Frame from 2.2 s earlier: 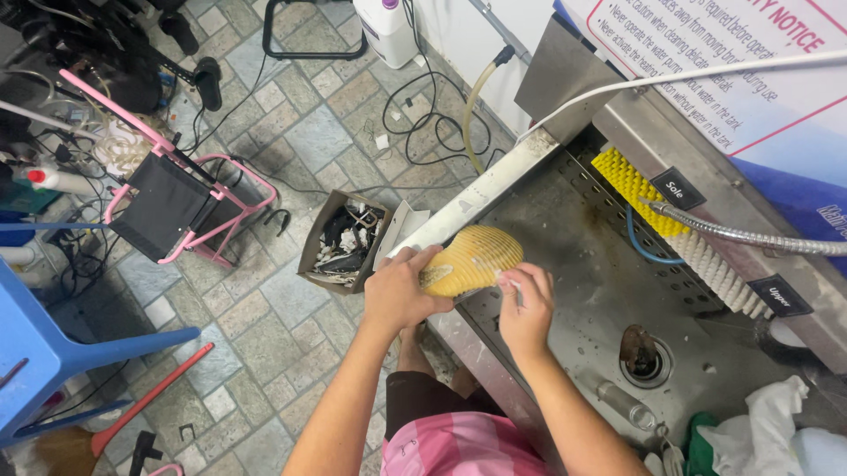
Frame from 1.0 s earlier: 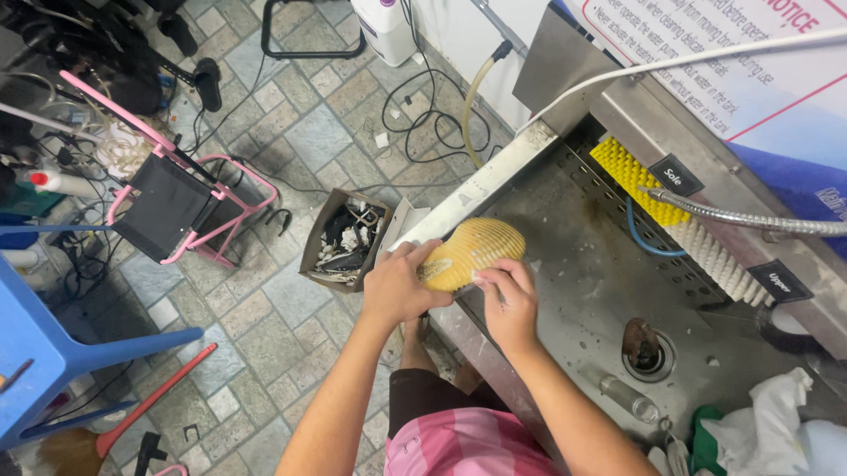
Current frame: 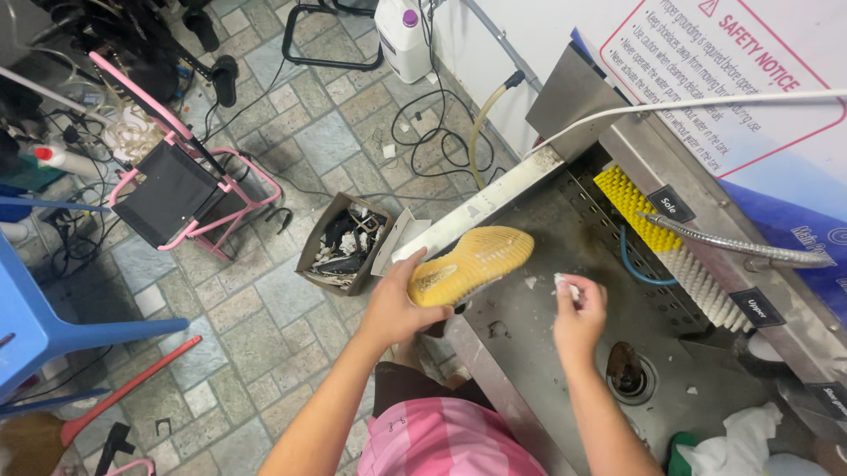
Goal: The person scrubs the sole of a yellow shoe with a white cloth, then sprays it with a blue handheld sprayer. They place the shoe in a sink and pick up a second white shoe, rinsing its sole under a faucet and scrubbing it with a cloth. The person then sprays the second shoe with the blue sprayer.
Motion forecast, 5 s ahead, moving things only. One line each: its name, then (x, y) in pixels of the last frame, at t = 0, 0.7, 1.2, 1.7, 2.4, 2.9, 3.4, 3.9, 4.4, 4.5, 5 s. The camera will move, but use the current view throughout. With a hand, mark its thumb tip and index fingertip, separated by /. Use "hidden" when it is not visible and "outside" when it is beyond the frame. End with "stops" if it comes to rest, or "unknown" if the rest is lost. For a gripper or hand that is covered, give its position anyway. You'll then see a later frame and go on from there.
gray knit sneaker with yellow sole: (471, 266) (514, 279) (495, 290) (506, 359) outside outside outside outside outside stops
small white sponge scrap: (568, 287) (629, 316) stops
left hand: (445, 314)/(421, 253) (509, 304)/(515, 267) (505, 278)/(500, 232) (534, 321)/(587, 297) outside outside outside outside outside outside outside
right hand: (558, 284)/(561, 281) (560, 323)/(559, 309) (533, 347)/(552, 336) (547, 461)/(603, 470) outside outside outside outside outside outside outside

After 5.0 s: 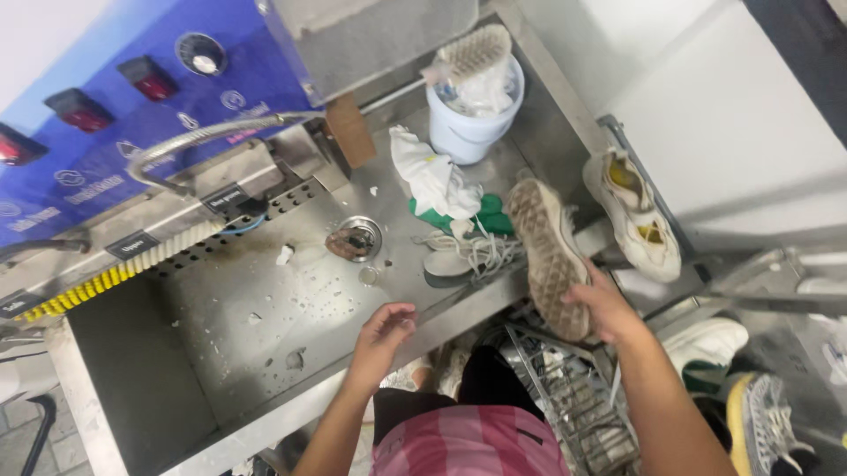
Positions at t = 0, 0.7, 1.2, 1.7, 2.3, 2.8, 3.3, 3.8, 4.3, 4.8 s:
off-white strap sneaker: (549, 258) (323, 292) (301, 317) (303, 319) (361, 301) (446, 231) (515, 228) (565, 287) (580, 333) (567, 340)
left hand: (408, 320)/(412, 307) (279, 294)/(268, 283) (244, 347)/(210, 335) (265, 332)/(264, 324) (342, 292)/(347, 289) (428, 232)/(424, 235) (503, 233)/(496, 233) (558, 281)/(544, 281) (581, 327)/(566, 330) (568, 335)/(555, 334)
right hand: (567, 293)/(556, 248) (369, 289)/(309, 258) (314, 341)/(319, 324) (302, 354)/(321, 311) (340, 332)/(361, 286) outside unknown

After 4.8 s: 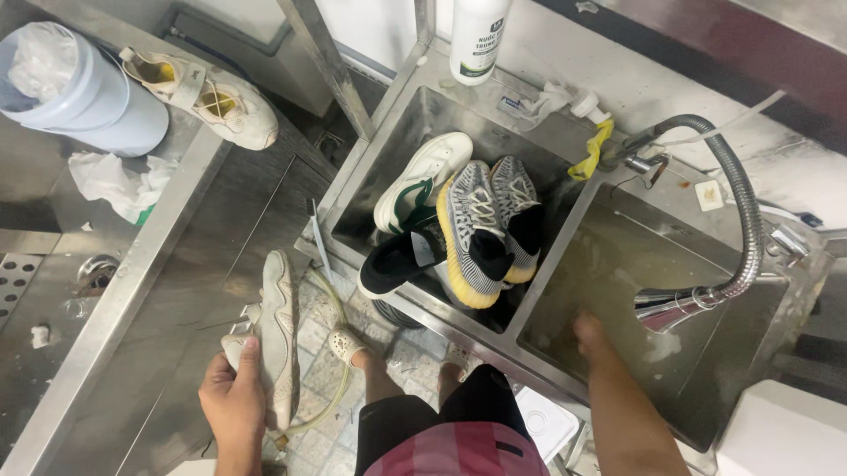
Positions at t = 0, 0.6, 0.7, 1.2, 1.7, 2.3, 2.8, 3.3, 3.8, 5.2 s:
off-white strap sneaker: (274, 340) (284, 336) (283, 338) (280, 340) (249, 365) outside outside outside outside outside
white sponge block: hidden hidden hidden (576, 306) (604, 307) (275, 298) (132, 355) (125, 345) stops
left hand: (250, 343)/(254, 346) (259, 341)/(263, 344) (259, 343)/(263, 346) (256, 345)/(262, 348) (215, 376)/(228, 377) outside outside outside outside outside
right hand: (577, 297)/(567, 307) (585, 293)/(581, 302) (586, 290)/(583, 300) (577, 282)/(572, 284) (594, 297)/(605, 290) (211, 345)/(231, 304) (62, 413)/(32, 378) outside outside outside

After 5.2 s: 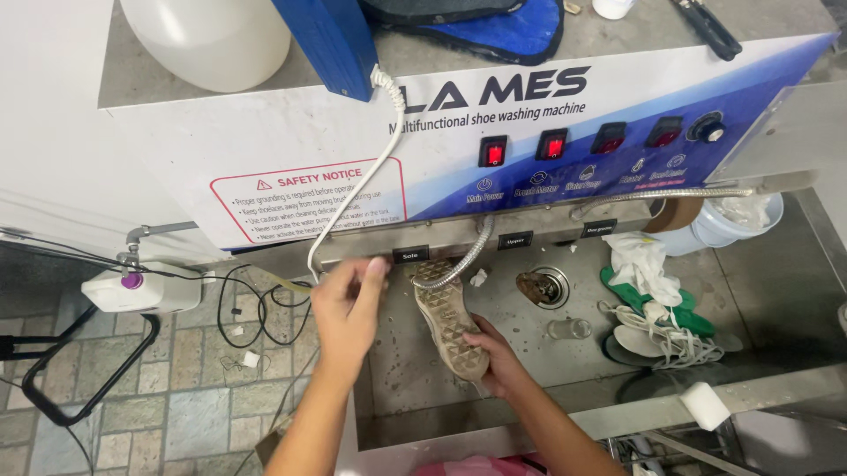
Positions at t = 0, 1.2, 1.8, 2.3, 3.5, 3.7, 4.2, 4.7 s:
off-white strap sneaker: (450, 320) (442, 342) (446, 349) (449, 352) (428, 326) (428, 339) (448, 359) (432, 366)
left hand: (378, 268)/(381, 276) (387, 275)/(418, 268) (391, 288)/(422, 281) (403, 295)/(433, 289) (377, 259)/(396, 253) (375, 269)/(399, 262) (395, 321)/(417, 307) (420, 324)/(421, 311)
right hand: (468, 337)/(458, 317) (457, 359)/(453, 324) (470, 366)/(460, 333) (464, 360)/(462, 340) (425, 306)/(417, 301) (429, 321)/(420, 310) (470, 381)/(459, 351) (449, 359)/(443, 327)

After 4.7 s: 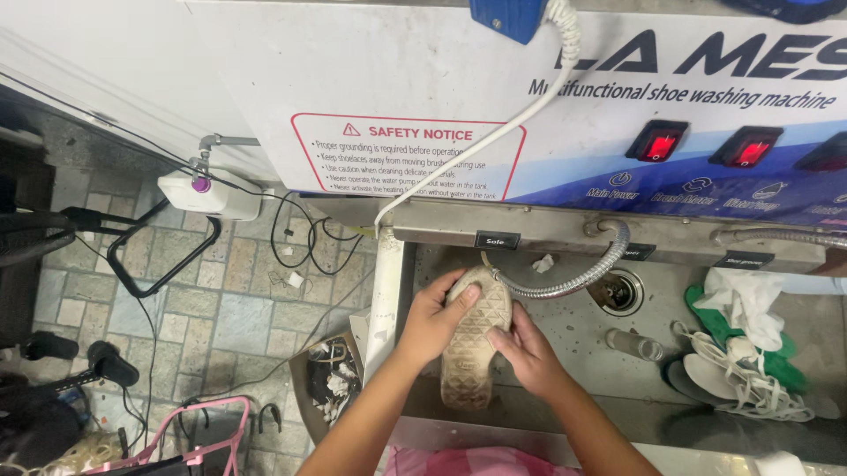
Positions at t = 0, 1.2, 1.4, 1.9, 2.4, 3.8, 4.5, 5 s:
off-white strap sneaker: (474, 337) (465, 298) (466, 304) (466, 297) (468, 307) (456, 316) (464, 317) (486, 303)
small clear bottle: (634, 344) (634, 344) (634, 344) (634, 344) (634, 344) (635, 338) (531, 308) (536, 333)
left hand: (471, 291)/(473, 276) (432, 222)/(452, 220) (435, 228)/(454, 225) (437, 239)/(455, 234) (439, 251)/(457, 244) (438, 278)/(446, 286) (446, 269)/(457, 274) (459, 240)/(473, 242)
right hand: (494, 334)/(492, 298) (484, 258)/(475, 253) (483, 268)/(474, 257) (479, 270)/(467, 247) (480, 281)/(473, 255) (615, 349)/(619, 322) (498, 292)/(515, 270) (494, 311)/(518, 286)

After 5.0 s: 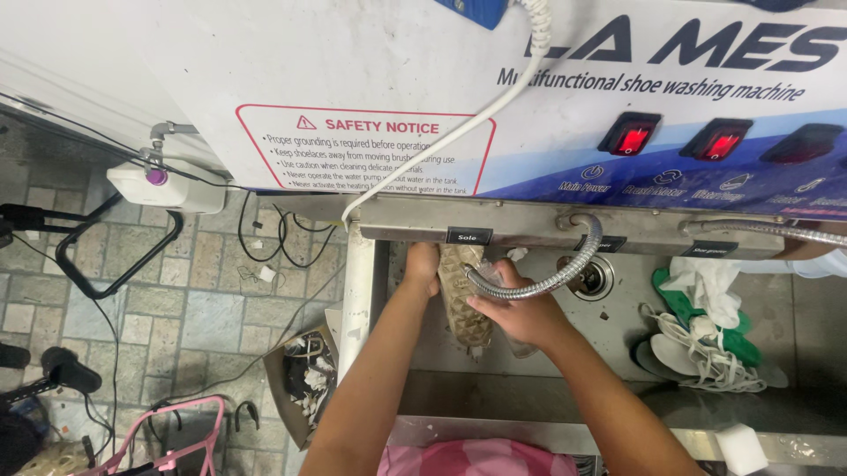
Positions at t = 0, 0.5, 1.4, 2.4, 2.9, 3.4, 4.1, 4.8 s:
off-white strap sneaker: (464, 294) (462, 294) (460, 302) (459, 330) (450, 298) (450, 271) (453, 284) (455, 300)
small clear bottle: (513, 324) (520, 317) (602, 357) stops
left hand: (435, 230)/(450, 231) (436, 234)/(436, 232) (424, 226)/(449, 231) (403, 278)/(435, 278) (422, 332)/(419, 314) (447, 287)/(450, 275) (454, 315)/(456, 302) (463, 348)/(464, 330)
right hand: (472, 303)/(495, 277) (510, 336)/(516, 296) (513, 314)/(514, 279) (526, 332)/(509, 293) (503, 272)/(475, 256) (468, 195)/(431, 195) (469, 204)/(431, 205) (466, 225)/(428, 232)

